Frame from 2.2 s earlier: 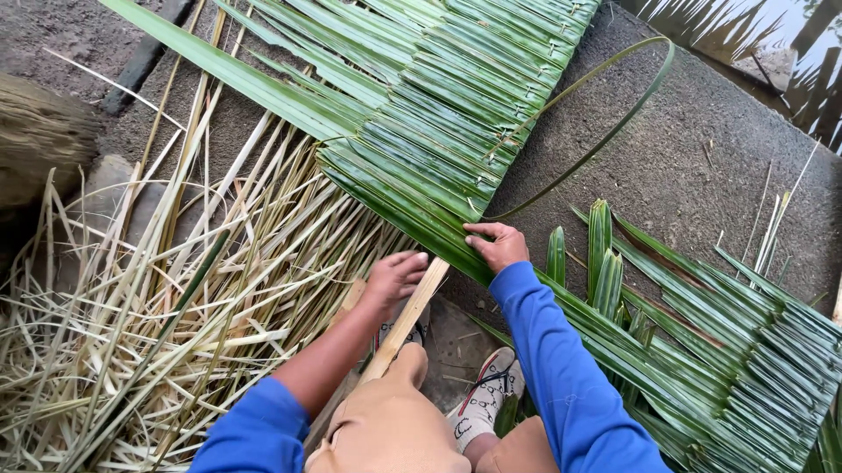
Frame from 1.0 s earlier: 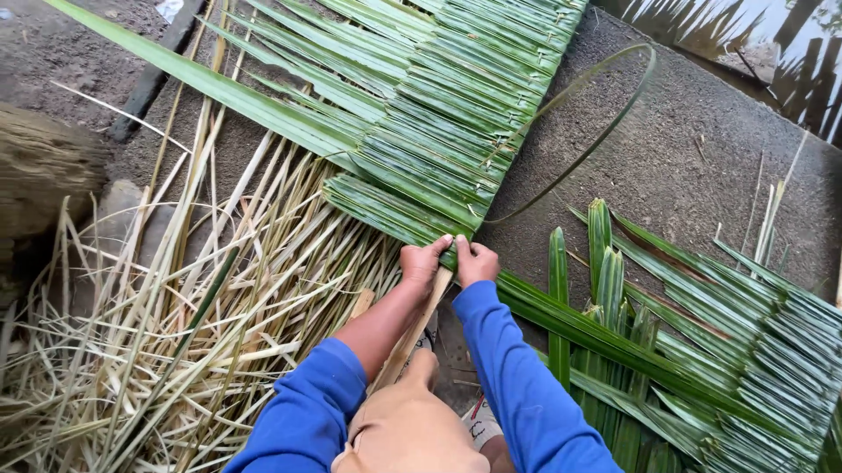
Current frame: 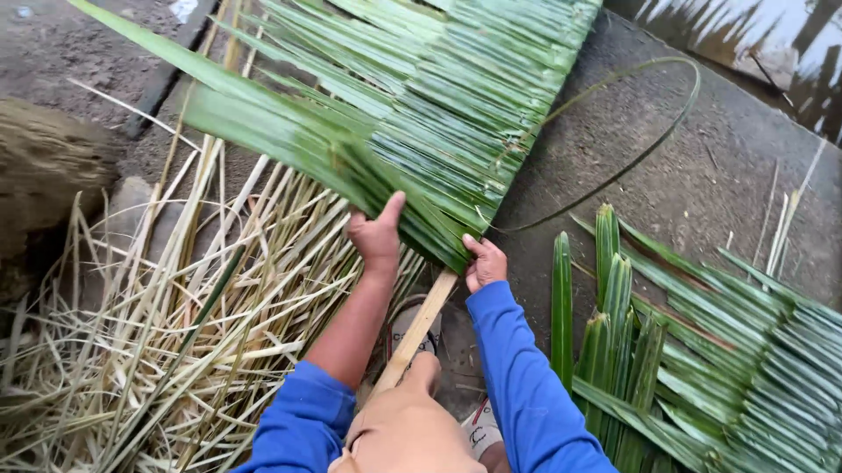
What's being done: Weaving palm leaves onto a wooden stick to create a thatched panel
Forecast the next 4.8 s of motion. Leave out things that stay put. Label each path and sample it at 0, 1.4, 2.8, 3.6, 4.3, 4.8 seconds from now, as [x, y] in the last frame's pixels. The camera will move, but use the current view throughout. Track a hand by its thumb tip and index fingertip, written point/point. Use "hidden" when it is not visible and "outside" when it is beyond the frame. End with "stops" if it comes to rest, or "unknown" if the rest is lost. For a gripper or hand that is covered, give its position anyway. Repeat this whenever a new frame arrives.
long green palm leaf: [368, 177] [357, 194] [352, 176] stops
thin green binding strip: [693, 92] [693, 92] [618, 11] [572, 147] [531, 190] [416, 196]
left hand: [402, 199]/[378, 200] [426, 203]/[412, 221] [449, 205]/[435, 216] [450, 202]/[437, 218] stops
right hand: [466, 234]/[470, 233] [482, 231]/[480, 229] [503, 141]/[510, 133] [498, 190]/[498, 191] [481, 201]/[482, 202] [469, 208]/[473, 207]

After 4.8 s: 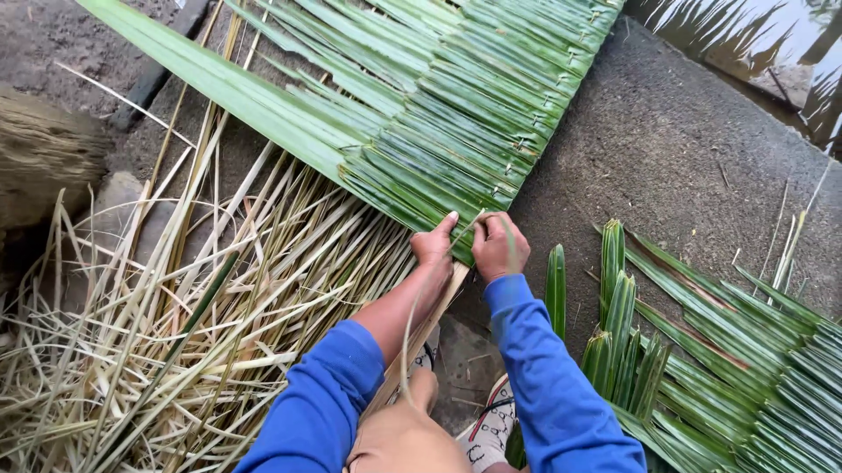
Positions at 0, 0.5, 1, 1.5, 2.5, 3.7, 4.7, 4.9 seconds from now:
long green palm leaf: [358, 179] [353, 172] [356, 160] [354, 162] [356, 165] [354, 169] [358, 175] [361, 179]
thin green binding strip: [441, 263] [440, 254] [508, 207] [465, 167] [485, 208] [484, 211] [479, 219] [528, 259]
left hand: [458, 210]/[442, 223] [469, 200]/[446, 212] [465, 189]/[445, 206] [464, 194]/[449, 210] [470, 188]/[451, 208] [469, 191]/[451, 209] [466, 196]/[450, 215] [465, 207]/[447, 220]
right hand: [477, 222]/[482, 222] [504, 225]/[504, 221] [469, 237]/[472, 229] [483, 246]/[482, 236] [452, 239]/[467, 236] [464, 237]/[469, 233] [473, 236]/[479, 228] [481, 238]/[487, 232]

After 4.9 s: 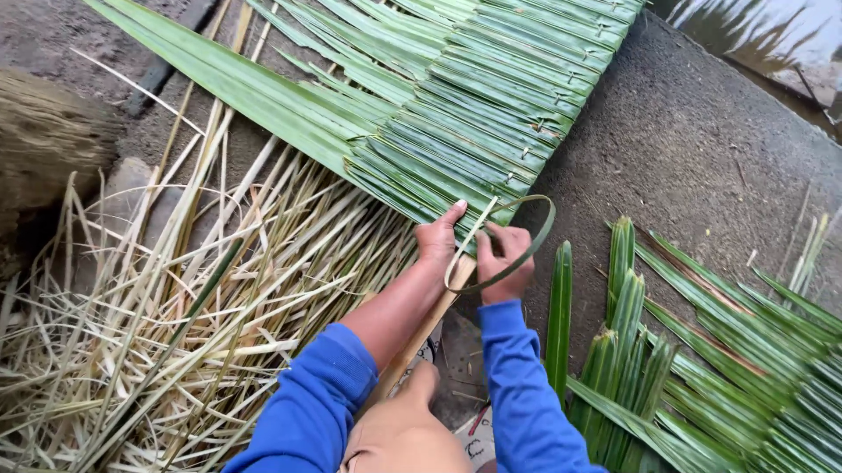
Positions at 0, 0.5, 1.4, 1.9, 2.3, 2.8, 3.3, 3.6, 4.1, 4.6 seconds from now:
long green palm leaf: [364, 171] [360, 175] [364, 179] [364, 179] [375, 157] [382, 158] stops
thin green binding strip: [529, 252] [536, 268] [554, 216] [541, 181] [558, 146] [511, 177] [508, 170] [490, 203] [452, 213] [506, 172]
left hand: [468, 201]/[450, 214] [461, 210]/[447, 223] [468, 222]/[453, 231] [475, 220]/[463, 227] [498, 196]/[484, 200] [488, 199]/[473, 207] [491, 205]/[478, 219] [488, 208]/[472, 218] [483, 210]/[469, 214] [484, 223]/[476, 238]
right hand: [483, 232]/[489, 226] [493, 241]/[488, 244] [527, 172]/[526, 163] [497, 179]/[496, 178] [510, 211]/[506, 202] [460, 256]/[466, 259] [456, 248]/[459, 232] [455, 265]/[448, 270] [436, 296]/[423, 312] [455, 291]/[449, 282]

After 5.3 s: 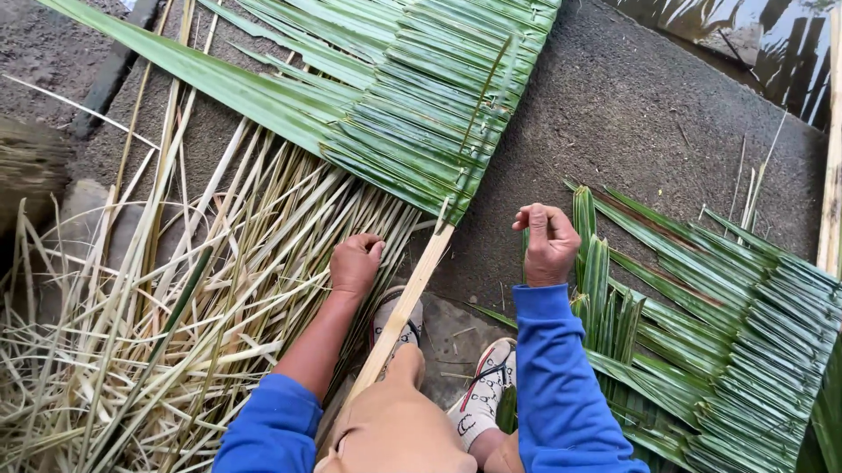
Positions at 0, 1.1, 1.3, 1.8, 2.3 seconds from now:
left hand: [381, 245]/[378, 241] [352, 259]/[355, 249] [364, 251]/[369, 242] [386, 276]/[392, 270] [376, 287]/[369, 274]
right hand: [538, 204]/[524, 212] [527, 210]/[516, 218] [525, 211]/[514, 219] [522, 215]/[511, 223] [523, 218]/[513, 226]

